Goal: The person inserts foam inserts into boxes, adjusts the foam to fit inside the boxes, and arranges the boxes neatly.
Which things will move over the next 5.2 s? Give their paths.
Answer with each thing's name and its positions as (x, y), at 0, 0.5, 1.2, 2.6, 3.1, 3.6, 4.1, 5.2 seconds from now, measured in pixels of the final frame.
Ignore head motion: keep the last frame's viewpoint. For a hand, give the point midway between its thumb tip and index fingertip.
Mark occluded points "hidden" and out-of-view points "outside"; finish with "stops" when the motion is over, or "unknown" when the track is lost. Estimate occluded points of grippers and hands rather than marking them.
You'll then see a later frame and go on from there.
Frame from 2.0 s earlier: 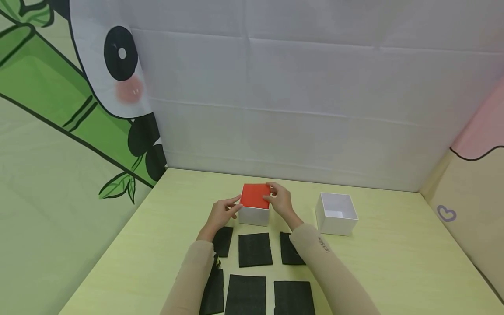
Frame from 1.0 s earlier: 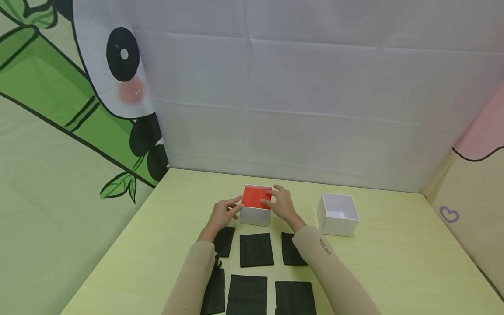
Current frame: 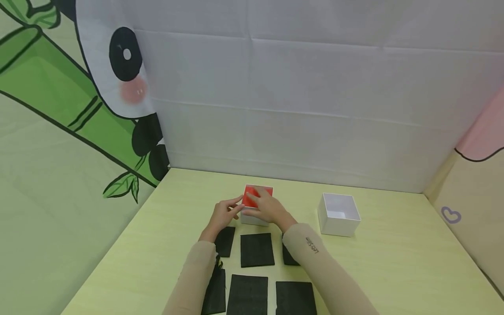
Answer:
left hand: (237, 200) (238, 200) (238, 200) (236, 205) (239, 211) (252, 218) (262, 224) (276, 239)
right hand: (238, 203) (237, 208) (241, 204) (265, 202) (276, 206) (297, 210) (320, 214) (350, 214)

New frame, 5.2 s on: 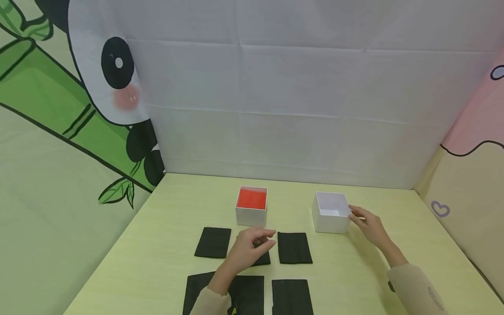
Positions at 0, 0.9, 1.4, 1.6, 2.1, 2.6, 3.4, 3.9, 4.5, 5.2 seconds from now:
black square insert: (291, 298) (291, 298) (291, 298) (291, 298) (294, 301) (294, 301) (297, 302) (301, 297) (305, 279) (304, 264)
left hand: (269, 236) (282, 262) (288, 297) (288, 304) (285, 308) (284, 308) (287, 300) (290, 290) (286, 269) (288, 247)

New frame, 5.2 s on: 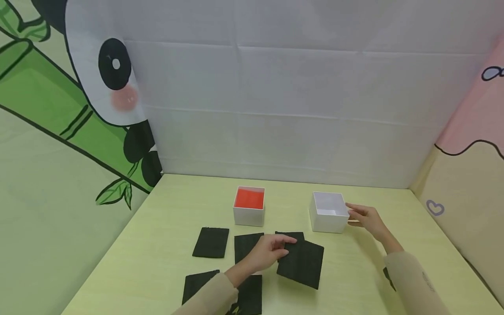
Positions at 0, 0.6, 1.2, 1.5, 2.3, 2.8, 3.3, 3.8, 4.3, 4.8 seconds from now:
black square insert: (301, 262) (306, 239) (317, 220) (323, 208) (327, 199) (331, 200) stops
left hand: (286, 246) (290, 227) (299, 211) (306, 200) (310, 190) (314, 192) (313, 195) (313, 197) (315, 201) (329, 212)

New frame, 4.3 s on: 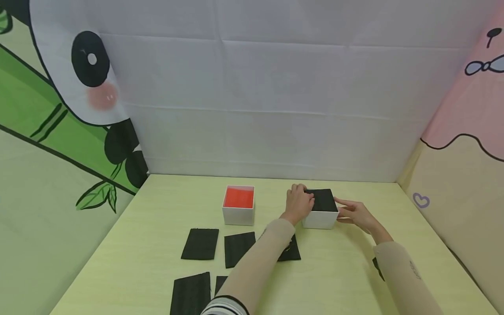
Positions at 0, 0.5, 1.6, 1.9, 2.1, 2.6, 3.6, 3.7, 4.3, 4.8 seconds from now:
left hand: (306, 198) (319, 209) (319, 211) (324, 210) (324, 209) (325, 211) (315, 210) (314, 211) (313, 220) (303, 228)

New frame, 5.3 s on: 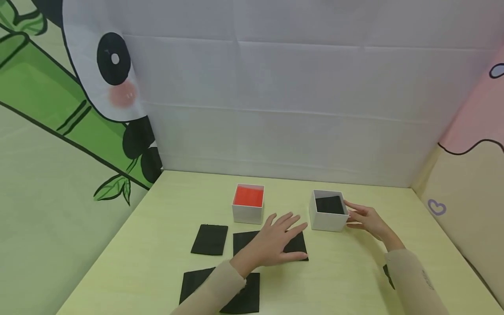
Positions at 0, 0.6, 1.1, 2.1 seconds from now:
left hand: (299, 239) (278, 253) (259, 262) (237, 289)

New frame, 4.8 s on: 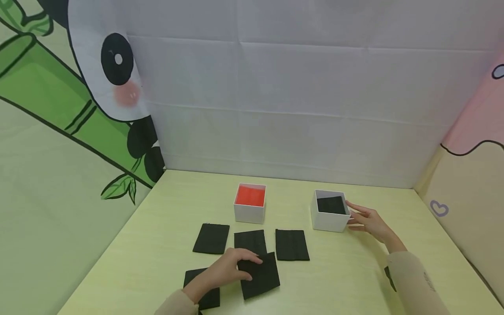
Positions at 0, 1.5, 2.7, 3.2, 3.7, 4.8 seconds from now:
black square insert: (258, 276) (295, 226) (312, 205) (318, 194) (328, 193) (333, 194)
left hand: (251, 270) (277, 228) (292, 197) (300, 189) (309, 186) (316, 189)

